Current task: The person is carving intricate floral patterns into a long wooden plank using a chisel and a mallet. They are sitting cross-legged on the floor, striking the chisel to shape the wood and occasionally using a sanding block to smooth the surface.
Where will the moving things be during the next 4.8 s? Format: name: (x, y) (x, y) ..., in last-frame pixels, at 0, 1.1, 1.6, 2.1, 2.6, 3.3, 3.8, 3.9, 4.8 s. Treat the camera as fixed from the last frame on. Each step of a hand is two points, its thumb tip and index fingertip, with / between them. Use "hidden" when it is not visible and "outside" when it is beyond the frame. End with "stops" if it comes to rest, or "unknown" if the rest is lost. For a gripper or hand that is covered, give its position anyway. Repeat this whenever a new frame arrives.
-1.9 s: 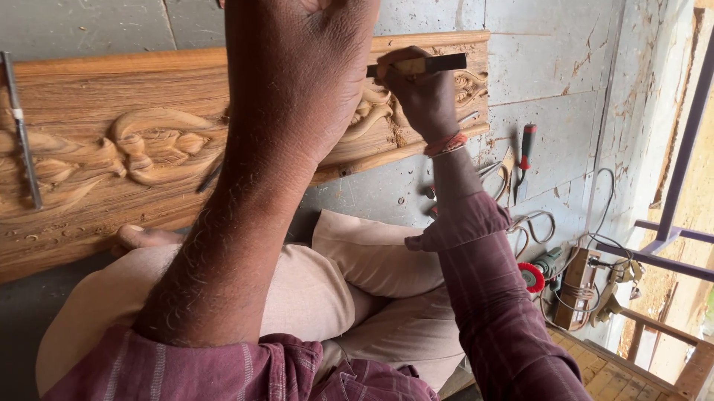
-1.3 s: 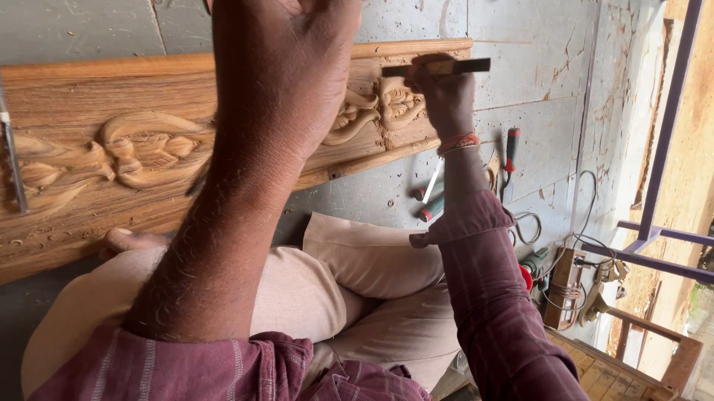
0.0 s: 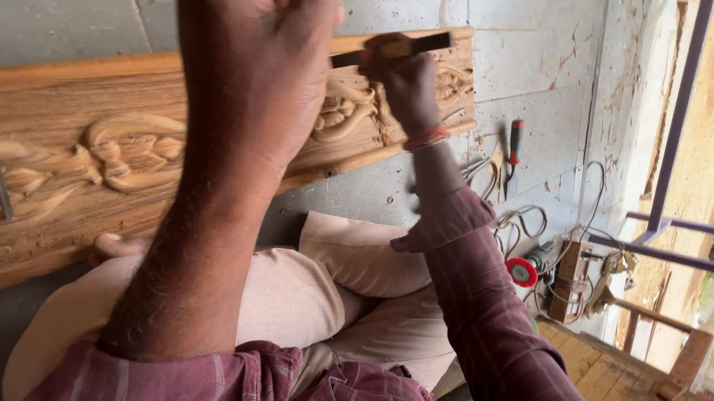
flat metal chisel with wrapped middle: (390, 49) (496, 88) (489, 167) (490, 177) (431, 137) (448, 131) (444, 117) (430, 123) (383, 115)
left hand: outside/(330, 15) outside/(369, 1) (450, 198)/(434, 130) (454, 166)/(439, 156) (440, 69)/(443, 49) (413, 59)/(414, 54) (412, 67)/(411, 61) (414, 68)/(412, 63) (406, 82)/(407, 82)
right hand: (373, 54)/(370, 51) (488, 84)/(480, 81) (499, 156)/(480, 164) (491, 166)/(472, 167) (414, 143)/(410, 131) (423, 134)/(425, 122) (425, 118)/(425, 116) (413, 122)/(415, 118) (373, 119)/(371, 118)

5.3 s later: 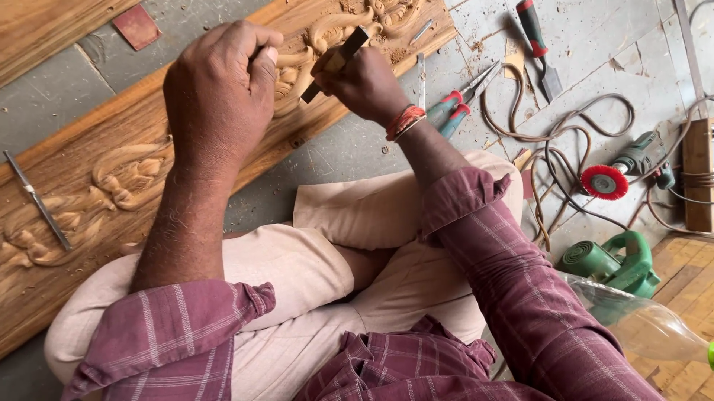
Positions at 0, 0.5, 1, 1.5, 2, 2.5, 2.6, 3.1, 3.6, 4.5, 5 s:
flat metal chisel with wrapped middle: (336, 65) (364, 48) (367, 60) (430, 33) (406, 45) (373, 60) (402, 48) (370, 62) (405, 43) (394, 46) (371, 48)
left hand: (266, 51)/(266, 50) (274, 58)/(272, 57) (281, 70)/(278, 66) (285, 81)/(281, 75) (285, 87)/(286, 80) (287, 89)/(286, 85) (284, 92)/(284, 88) (296, 94)/(293, 90) (294, 100)/(291, 95) stops
right hand: (325, 76)/(323, 72) (346, 57)/(344, 59) (349, 67)/(348, 61) (405, 38)/(405, 34) (390, 50)/(389, 49) (359, 74)/(357, 69) (385, 63)/(383, 57) (363, 73)/(361, 67) (386, 59)/(386, 53) (386, 58)/(378, 51) (365, 58)/(363, 53)

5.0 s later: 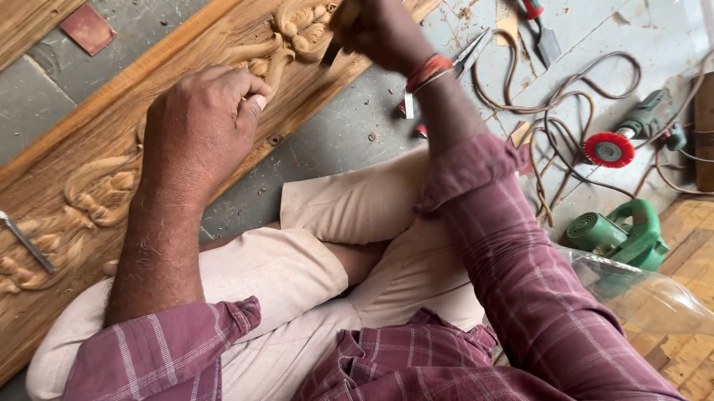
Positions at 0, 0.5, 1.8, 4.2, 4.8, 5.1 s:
flat metal chisel with wrapped middle: (345, 22) (370, 2) outside (342, 20) (351, 25) outside
small reddish sanding block: hidden hidden (173, 154) (173, 154) (200, 123) (213, 108)
left hand: (258, 101)/(254, 94) (258, 104)/(257, 96) (272, 153)/(243, 91) (290, 169)/(266, 121) (163, 147)/(160, 127) (177, 123)/(162, 118)
right hand: (339, 35)/(337, 29) outside (338, 2)/outside (377, 8)/(377, 13) (334, 17)/(329, 24) outside/(346, 4)

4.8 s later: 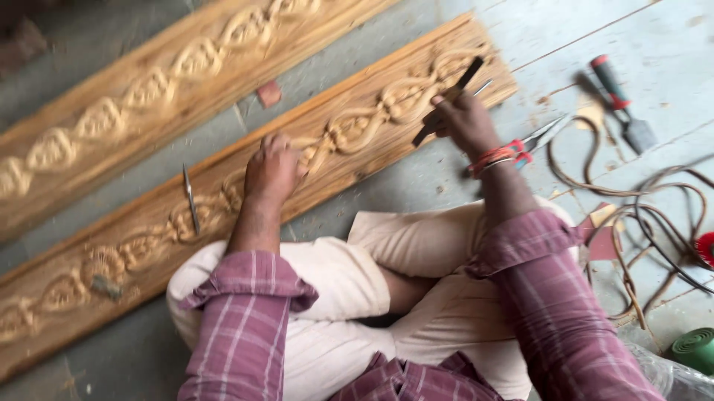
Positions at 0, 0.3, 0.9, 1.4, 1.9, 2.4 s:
flat metal chisel with wrapped middle: (448, 101) (464, 84) (448, 67) (435, 75) (431, 69) (433, 75)
small reddish sanding block: (329, 154) (340, 146) (360, 130) (364, 136) (356, 143) hidden
left hand: (303, 165)/(305, 153) (315, 153)/(308, 148) (357, 139)/(358, 129) (358, 139)/(351, 132) (355, 137)/(354, 140) (358, 139)/(355, 142)
right hand: (436, 96)/(433, 100) (453, 77)/(447, 88) (436, 67)/(433, 77) (425, 74)/(427, 83) (422, 70)/(426, 77) (427, 68)/(425, 76)

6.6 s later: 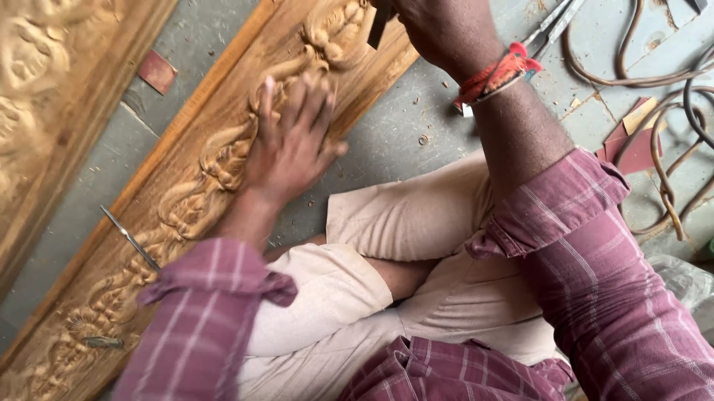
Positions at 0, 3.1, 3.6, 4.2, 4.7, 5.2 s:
flat metal chisel with wrapped middle: hidden hidden hidden (395, 27) (358, 6) (313, 62)
slim dark metal file: hidden hidden hidden (246, 201) (213, 237) (181, 272)
left hand: (344, 154)/(323, 99) (360, 146)/(355, 81) (332, 179)/(328, 111) (257, 203)/(239, 186) (251, 236)/(236, 229) (219, 233)/(194, 201)

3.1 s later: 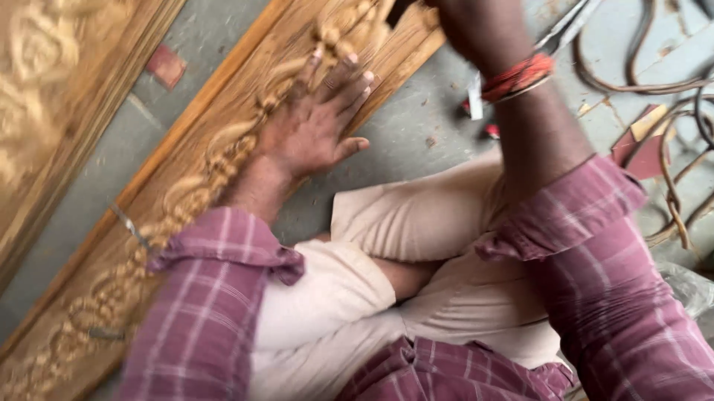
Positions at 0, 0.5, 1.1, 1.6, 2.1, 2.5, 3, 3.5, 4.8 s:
flat metal chisel with wrapped middle: hidden hidden (415, 30) (385, 5) (339, 53) stops
small reddish sanding block: hidden hidden (290, 165) (290, 165) (293, 169) (289, 198) (277, 190) hidden (299, 157)
slim dark metal file: hidden hidden (250, 189) (213, 224) (175, 258) stops
left hand: (366, 145)/(366, 80) (336, 175)/(337, 107) (256, 194)/(239, 176) (246, 228)/(232, 219) (215, 222)/(190, 188) (209, 233)/(185, 190) (215, 226)/(185, 181) (246, 220)/(195, 163) (243, 220)/(197, 168)

